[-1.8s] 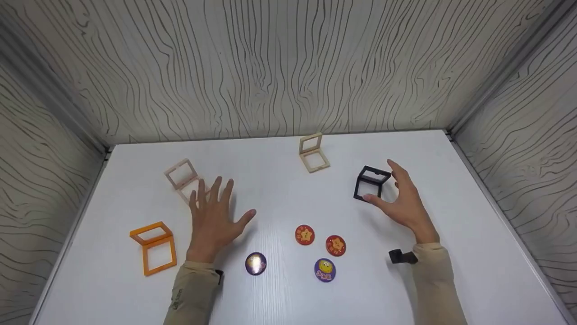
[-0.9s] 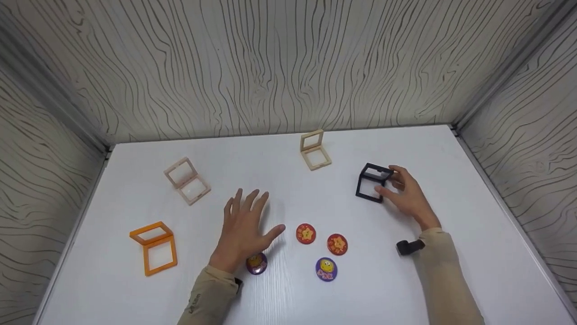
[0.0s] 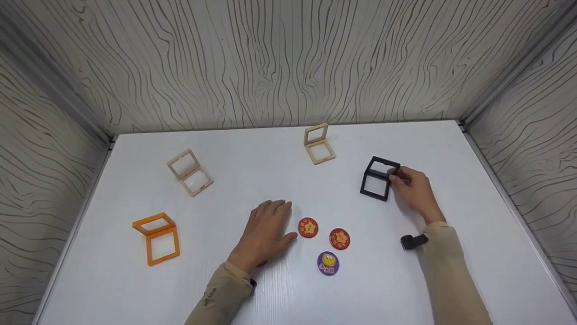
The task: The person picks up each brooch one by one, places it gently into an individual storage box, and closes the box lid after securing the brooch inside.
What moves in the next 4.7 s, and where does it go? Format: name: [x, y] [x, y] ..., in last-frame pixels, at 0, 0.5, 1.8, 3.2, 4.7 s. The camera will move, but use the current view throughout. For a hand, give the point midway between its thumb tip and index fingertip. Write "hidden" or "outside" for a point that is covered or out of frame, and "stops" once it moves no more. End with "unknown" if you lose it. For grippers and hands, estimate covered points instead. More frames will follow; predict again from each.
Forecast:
black display box: [379, 179] [377, 187] [377, 245] [365, 261] [366, 260]
purple cartoon brooch: [328, 264] [328, 264] [331, 266] [351, 261] [364, 265]
left hand: [301, 226] [329, 250] [341, 272] [353, 266] [368, 272]
right hand: [397, 183] [396, 193] [396, 246] [385, 261] [384, 260]

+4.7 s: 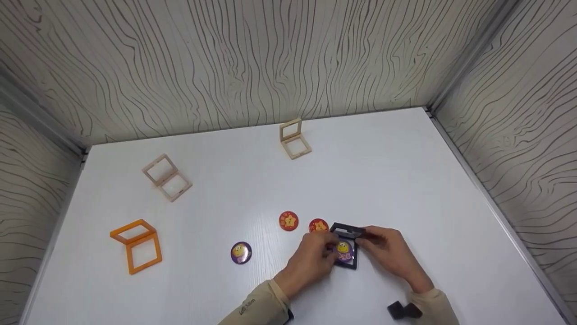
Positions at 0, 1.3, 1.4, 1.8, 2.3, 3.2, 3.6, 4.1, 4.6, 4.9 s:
right hand: [363, 244] [365, 238] [365, 238] [364, 241] [363, 252] [358, 273] stops

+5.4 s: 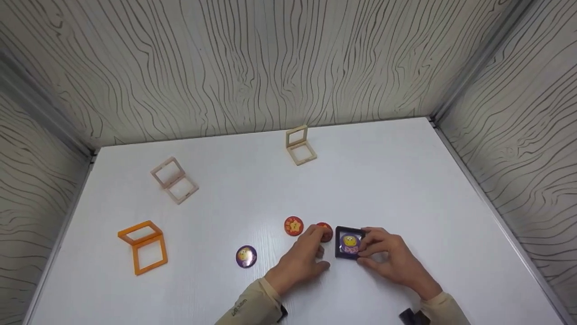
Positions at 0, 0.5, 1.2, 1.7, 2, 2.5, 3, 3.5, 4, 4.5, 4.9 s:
black display box: [351, 243] [356, 228] [362, 215] stops
purple cartoon brooch: [351, 243] [355, 228] [362, 215] stops
orange display box: [146, 246] [146, 246] [146, 246] [146, 246] [146, 246] [146, 246] [146, 246] [146, 247] [152, 253] [171, 257] [189, 271]
left hand: [337, 257] [337, 256] [322, 255] [280, 244] [234, 243] [165, 254] [144, 248] [156, 256] [158, 265] [177, 271] [196, 282]
right hand: [366, 267] [370, 250] [375, 237] [371, 235] [358, 242] [341, 244] [338, 243] [332, 241] stops

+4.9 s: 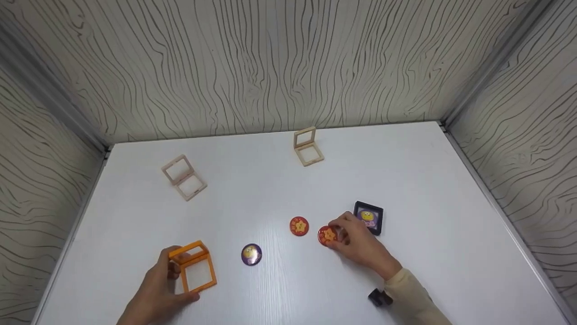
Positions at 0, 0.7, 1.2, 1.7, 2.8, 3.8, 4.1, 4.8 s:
orange display box: [195, 265] [252, 289] [282, 281] [291, 274] [293, 260] [294, 257] stops
red star brooch: [327, 236] [326, 237] [326, 237] [324, 238] [320, 238] [309, 255] [303, 260] [297, 264]
left hand: [201, 278] [258, 296] [286, 289] [295, 280] [292, 270] stops
right hand: [335, 244] [335, 244] [335, 243] [334, 243] [331, 240] [321, 257] [314, 262] [310, 266]

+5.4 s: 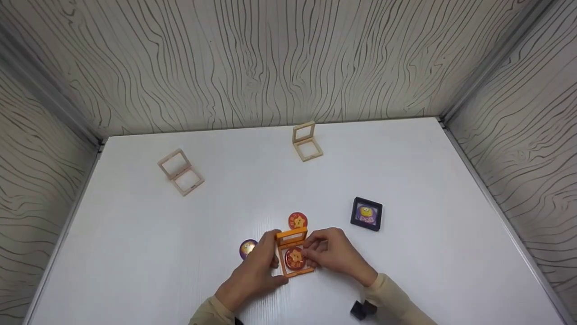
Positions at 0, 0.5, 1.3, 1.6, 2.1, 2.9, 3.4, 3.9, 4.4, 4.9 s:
right hand: [309, 259] [313, 253] [313, 240] [312, 244] [313, 257] [311, 273] [310, 282] stops

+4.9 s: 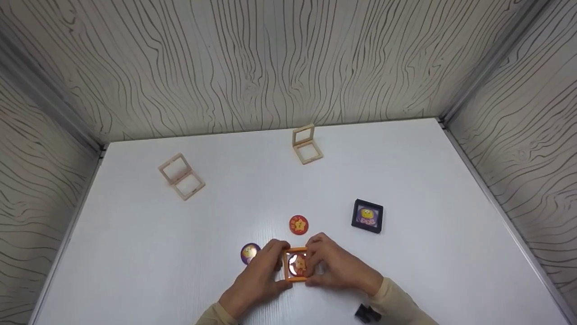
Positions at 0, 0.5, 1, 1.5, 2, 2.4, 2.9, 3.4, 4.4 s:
pale pink display box: [181, 176] [181, 176] [181, 176] [181, 176] [181, 177] [181, 176] [181, 184] [187, 197] [209, 214]
left hand: [299, 273] [286, 257] [210, 217] [182, 203] [187, 195] [187, 195] [186, 204] [190, 215] [213, 234]
right hand: [313, 288] [320, 284] [323, 265] [314, 232] [306, 228] [306, 230] [308, 230] [310, 222] [310, 226]

